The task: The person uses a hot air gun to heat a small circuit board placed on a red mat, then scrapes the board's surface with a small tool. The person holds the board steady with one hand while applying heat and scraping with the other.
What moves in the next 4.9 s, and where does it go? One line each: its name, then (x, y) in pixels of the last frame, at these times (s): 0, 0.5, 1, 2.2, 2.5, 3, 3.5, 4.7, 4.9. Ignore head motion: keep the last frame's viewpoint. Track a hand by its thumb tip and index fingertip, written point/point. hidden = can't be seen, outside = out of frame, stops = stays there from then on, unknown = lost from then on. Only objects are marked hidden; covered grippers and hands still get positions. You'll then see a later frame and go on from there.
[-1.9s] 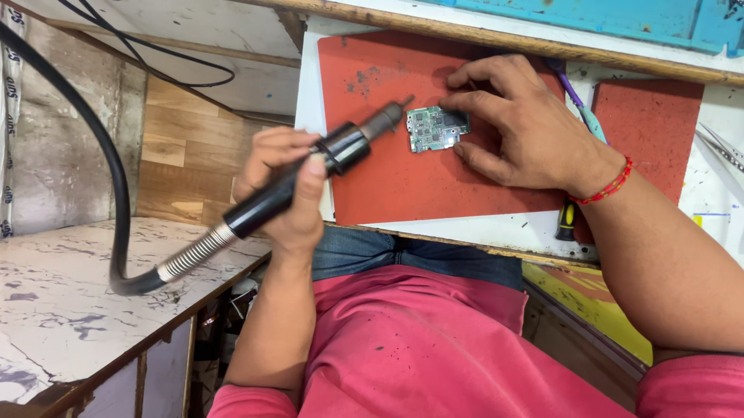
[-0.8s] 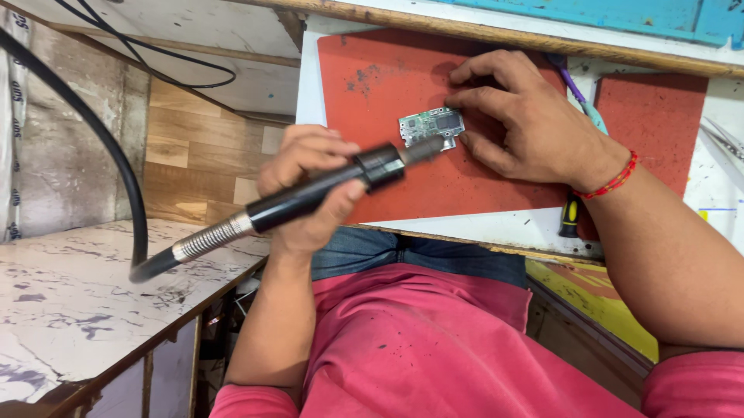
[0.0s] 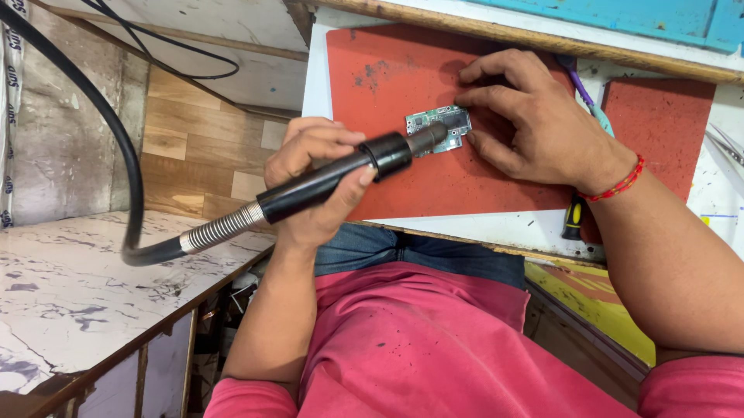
black hot air gun with hose: (325, 181) (336, 178) (309, 182) (368, 178) outside outside outside stops
small green circuit board: (438, 128) (439, 131) (441, 133) (430, 113) (430, 113) (431, 125) (440, 129) (428, 133) (432, 132)
purple and teal toothbrush: (593, 108) (593, 108) (593, 108) (593, 108) (593, 108) (593, 108) (593, 126) (455, 132) (460, 126)
left hand: (372, 170)/(348, 155) (388, 173)/(358, 155) (346, 153)/(327, 149) (325, 192)/(337, 164) outside outside (433, 170)/(414, 111) (426, 164)/(405, 124) (423, 165)/(401, 129)
right hand: (477, 139)/(460, 100) (476, 139)/(459, 100) (478, 138)/(461, 102) (438, 180)/(423, 121) (450, 150)/(467, 96) (448, 159)/(446, 135) (586, 144)/(600, 127) (487, 189)/(476, 148) (490, 192)/(470, 150)

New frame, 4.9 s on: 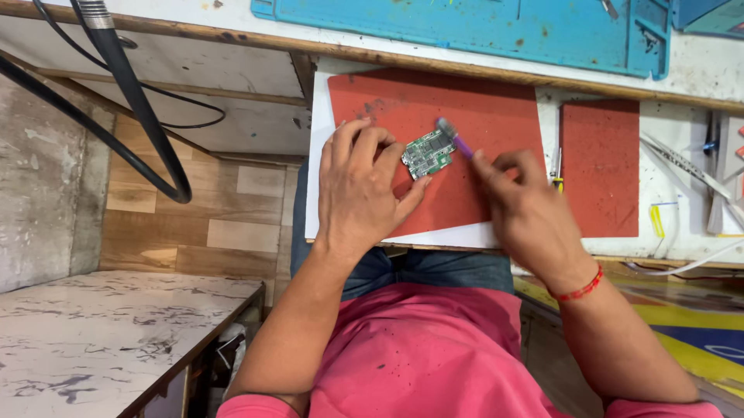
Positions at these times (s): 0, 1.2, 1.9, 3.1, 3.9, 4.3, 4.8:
purple and teal toothbrush: (464, 147) (447, 179) (462, 140) (455, 153) (452, 161) (476, 131) (445, 174)
left hand: (424, 184)/(403, 154) (423, 188)/(402, 156) (429, 190)/(408, 152) (421, 182)/(397, 147) (429, 179)/(406, 145) (428, 170)/(406, 137) (423, 183)/(405, 146)
right hand: (483, 201)/(462, 167) (490, 220)/(450, 180) (507, 197)/(476, 157) (492, 204)/(462, 163) (487, 207)/(459, 175) (503, 201)/(483, 157) (497, 217)/(455, 177)

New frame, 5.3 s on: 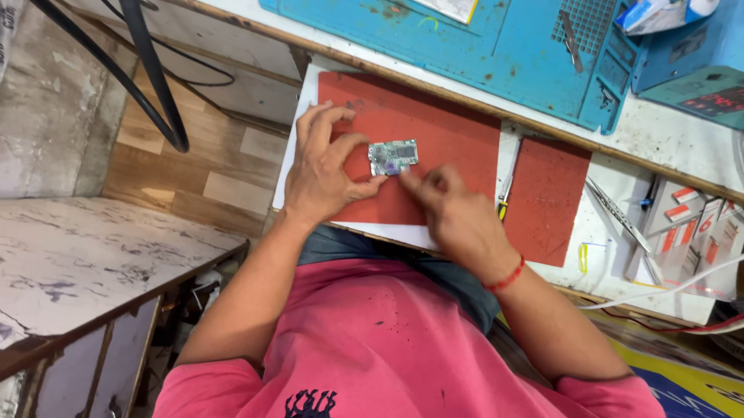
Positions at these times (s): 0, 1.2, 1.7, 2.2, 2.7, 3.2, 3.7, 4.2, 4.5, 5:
purple and teal toothbrush: (394, 170) (419, 145) (406, 164) (395, 171) (411, 155) (392, 160) (414, 148) (389, 170) (407, 149) (417, 135)
right hand: (430, 203)/(403, 174) (442, 195)/(428, 153) (442, 208)/(416, 166) (424, 209)/(403, 173) (438, 201)/(419, 163) (429, 201)/(403, 164) (446, 195)/(423, 153) (426, 197)/(401, 162) (438, 191)/(416, 155) (442, 182)/(423, 146)

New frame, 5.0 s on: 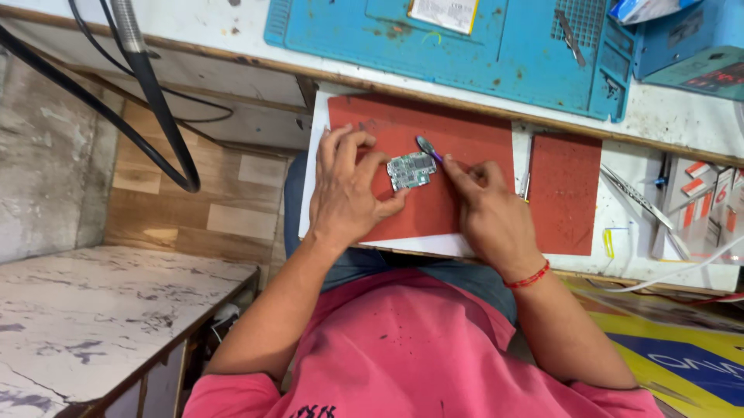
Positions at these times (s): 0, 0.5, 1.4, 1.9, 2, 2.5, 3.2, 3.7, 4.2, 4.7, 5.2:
purple and teal toothbrush: (437, 157) (433, 166) (444, 166) (440, 160) (412, 193) (418, 188) (430, 186) (432, 174) (443, 184) (440, 177) (438, 160)
right hand: (468, 200)/(445, 167) (465, 208)/(443, 171) (474, 208)/(452, 169) (471, 205)/(447, 168) (455, 222)/(421, 186) (462, 218)/(430, 184) (470, 222)/(442, 185) (467, 211)/(443, 174) (476, 218)/(448, 175) (472, 214)/(449, 177) (468, 206)/(448, 166)

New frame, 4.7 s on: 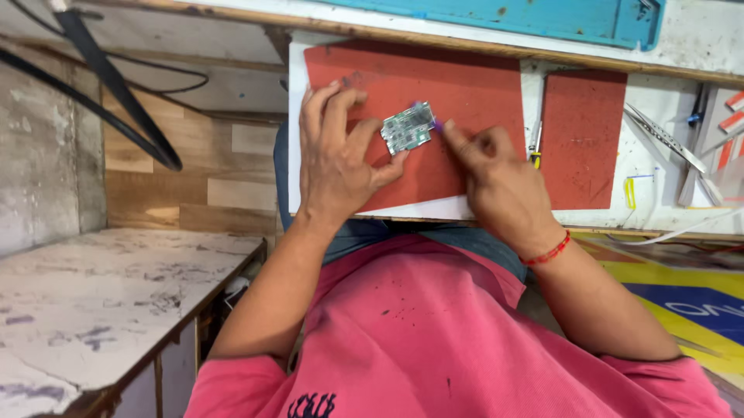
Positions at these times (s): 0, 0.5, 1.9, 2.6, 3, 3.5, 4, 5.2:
purple and teal toothbrush: (437, 124) (434, 104) (427, 117) (431, 121) (424, 132) (431, 122) (415, 139) (420, 126)
left hand: (400, 149)/(377, 122) (401, 152)/(379, 123) (408, 153)/(382, 92) (411, 156)/(385, 84) (286, 101)/(283, 50) (336, 110)/(307, 55) (347, 120)/(331, 61) (400, 152)/(381, 113)
right hand: (476, 165)/(447, 124) (470, 156)/(446, 110) (459, 162)/(437, 124) (451, 159)/(433, 123) (448, 165)/(432, 133) (455, 161)/(439, 126) (453, 175)/(427, 139) (464, 168)/(430, 125)

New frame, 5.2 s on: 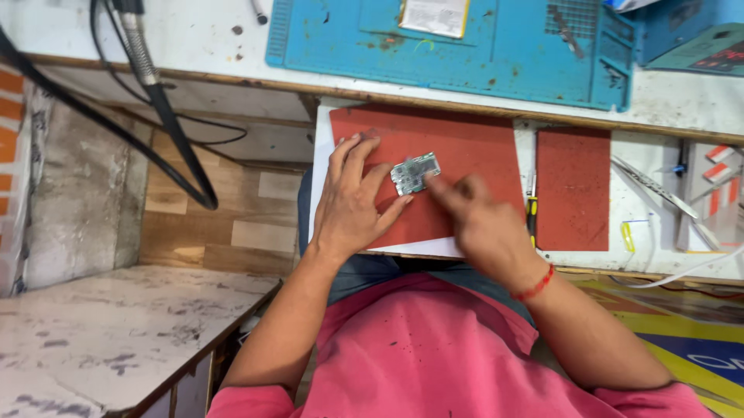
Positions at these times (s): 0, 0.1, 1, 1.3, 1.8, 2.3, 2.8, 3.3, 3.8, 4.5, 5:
purple and teal toothbrush: (423, 176) (425, 170) (426, 163) (414, 191) (424, 186) (435, 163) (436, 159) (427, 166) (427, 164) (434, 162) (418, 179)
right hand: (463, 213)/(432, 175) (466, 213)/(434, 170) (462, 204)/(434, 166) (456, 220)/(418, 184) (460, 212)/(427, 179) (471, 207)/(445, 167) (470, 208)/(446, 169) (463, 210)/(438, 175) (462, 208)/(434, 169) (468, 210)/(438, 166) (459, 211)/(430, 171)

